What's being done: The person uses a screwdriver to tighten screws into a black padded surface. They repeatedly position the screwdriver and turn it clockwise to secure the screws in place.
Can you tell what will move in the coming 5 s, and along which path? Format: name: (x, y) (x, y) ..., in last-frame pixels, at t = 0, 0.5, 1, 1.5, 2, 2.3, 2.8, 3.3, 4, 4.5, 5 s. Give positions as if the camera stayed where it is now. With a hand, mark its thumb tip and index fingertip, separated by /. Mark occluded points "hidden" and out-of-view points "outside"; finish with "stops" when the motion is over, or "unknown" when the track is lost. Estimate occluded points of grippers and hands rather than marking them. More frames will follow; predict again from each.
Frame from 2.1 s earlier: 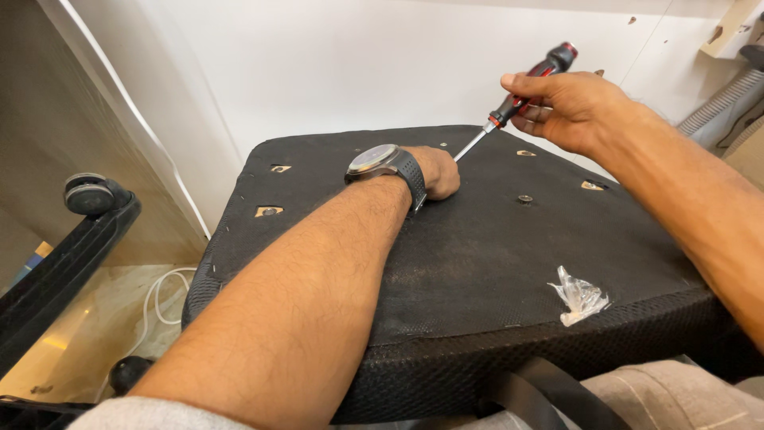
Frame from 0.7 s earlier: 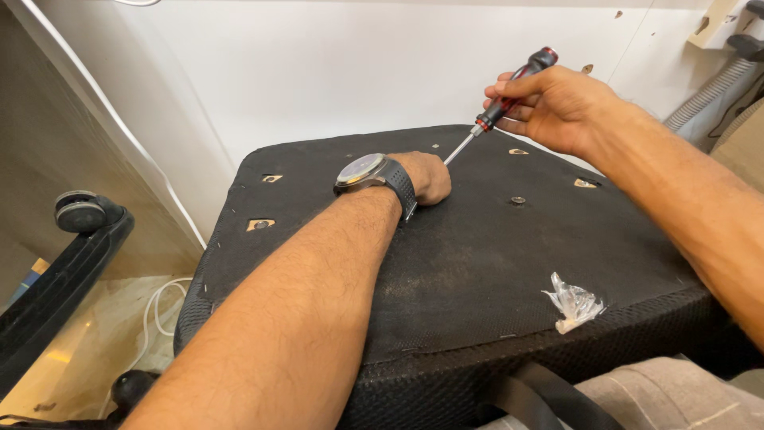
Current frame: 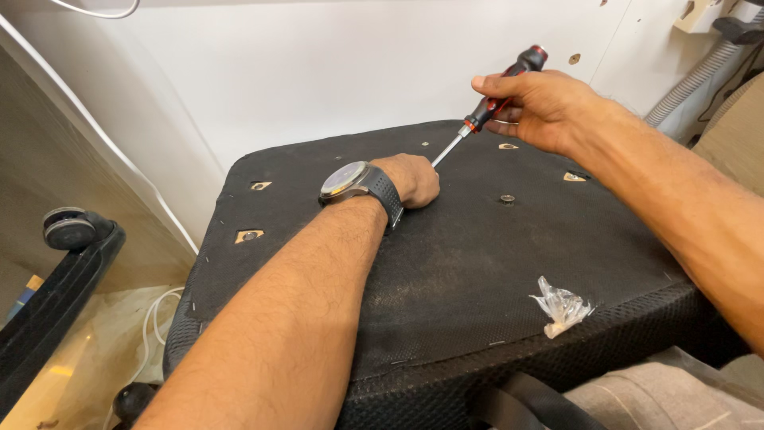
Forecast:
red and black screwdriver: (485, 110) (476, 105) (481, 103) (486, 107) (485, 105) (476, 101) (475, 101) (479, 106) (470, 102) (469, 103) (478, 107)
left hand: (428, 183)/(417, 193) (424, 185)/(419, 188) (423, 186)/(419, 185) (422, 187)/(418, 186) (421, 187)/(418, 187) (420, 187)/(415, 188) (422, 189)/(418, 185) (422, 188)/(417, 189) (426, 190)/(416, 190) (451, 177)/(422, 187) (453, 175)/(422, 186)
right hand: (480, 84)/(488, 87) (490, 84)/(488, 76) (487, 84)/(493, 83) (485, 85)/(495, 85) (480, 87)/(488, 86) (479, 80)/(481, 77) (477, 84)/(487, 85) (478, 87)/(488, 84) (473, 87)/(473, 69) (476, 86)/(476, 78) (480, 83)/(488, 83)

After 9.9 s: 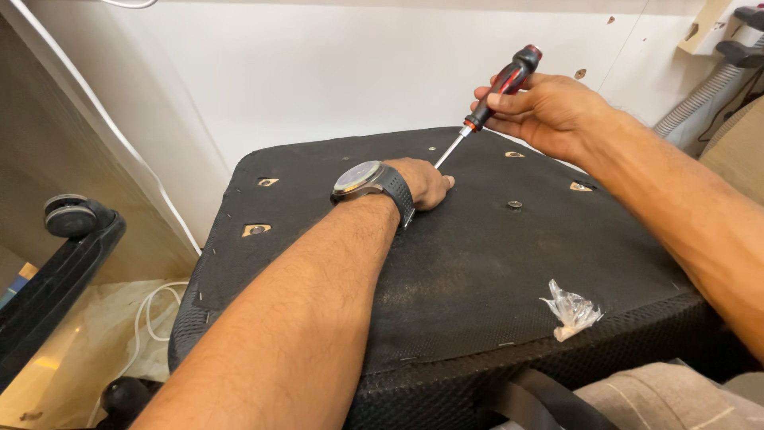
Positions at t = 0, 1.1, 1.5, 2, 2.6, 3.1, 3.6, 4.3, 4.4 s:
red and black screwdriver: (485, 110) (490, 117) (492, 114) (484, 115) (491, 118) (483, 109) (492, 118) (495, 122) (495, 129)
left hand: (454, 180)/(428, 187) (454, 179)/(429, 188) (454, 179)/(427, 188) (457, 177)/(427, 187) (456, 178)/(428, 188) (456, 178)/(429, 189) (435, 188)/(425, 195) stops
right hand: (490, 93)/(489, 87) (502, 79)/(497, 89) (496, 86)/(505, 91) (497, 91)/(498, 85) (495, 92)/(499, 91) (495, 89)/(494, 86) (491, 93)/(496, 91) (504, 101)/(501, 97) (499, 102)/(507, 107)

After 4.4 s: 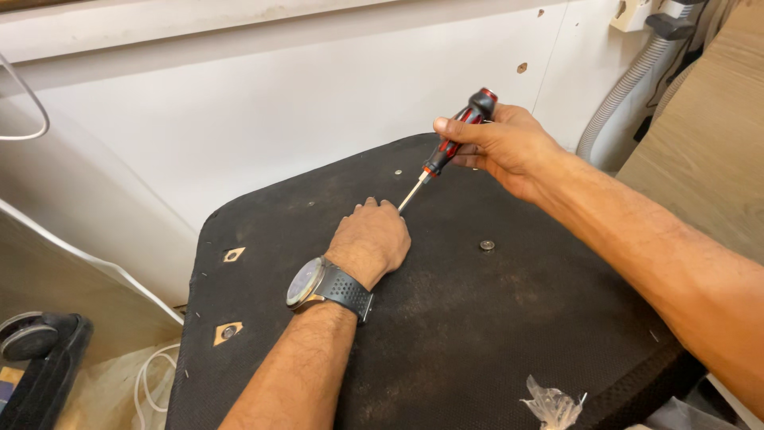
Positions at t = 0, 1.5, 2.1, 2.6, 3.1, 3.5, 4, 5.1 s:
left hand: (396, 222)/(384, 221) (416, 217)/(381, 202) (417, 216)/(381, 202) (420, 210)/(386, 199) (419, 210)/(388, 208) (407, 222)/(383, 209) (403, 220)/(384, 212) (397, 225)/(393, 224)
right hand: (443, 126)/(453, 127) (445, 126)/(450, 123) (442, 128)/(435, 115) (444, 121)/(452, 117) (447, 116)/(445, 115) (435, 127)/(431, 118) stops

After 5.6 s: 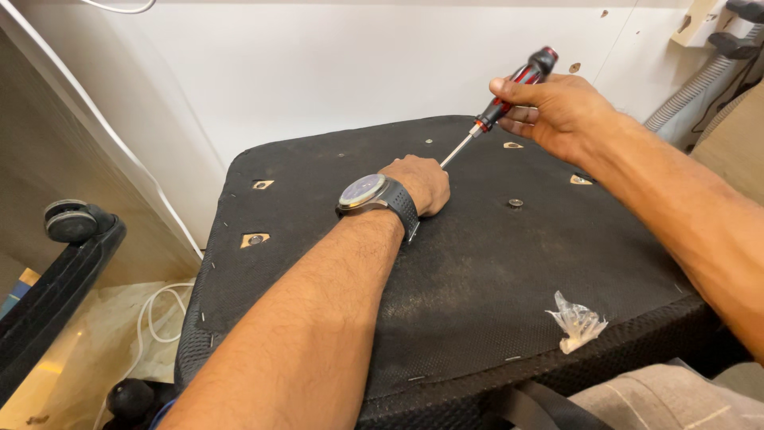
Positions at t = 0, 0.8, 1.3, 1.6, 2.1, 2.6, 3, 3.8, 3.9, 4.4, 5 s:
right hand: (501, 87)/(508, 88) (497, 79)/(498, 82) (493, 86)/(493, 74) (497, 83)/(499, 77) (492, 84)/(495, 84) (497, 88)/(490, 77) (494, 84)/(491, 76) (499, 86)/(508, 85) (500, 78)/(510, 85) (497, 92)/(495, 85) (494, 87)/(501, 94)

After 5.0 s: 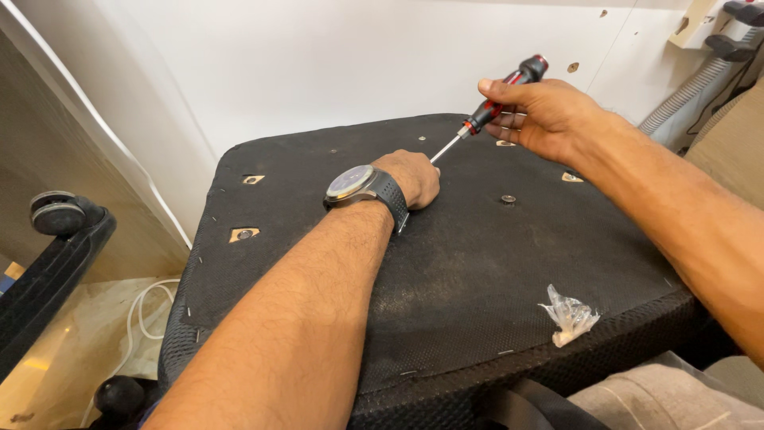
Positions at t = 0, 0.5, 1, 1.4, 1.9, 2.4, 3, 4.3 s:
right hand: (488, 89)/(494, 96) (493, 91)/(494, 84) (498, 82)/(495, 79) (496, 89)/(495, 83) (495, 87)/(502, 89) (506, 80)/(513, 83) (501, 90)/(511, 90) (504, 87)/(502, 80)

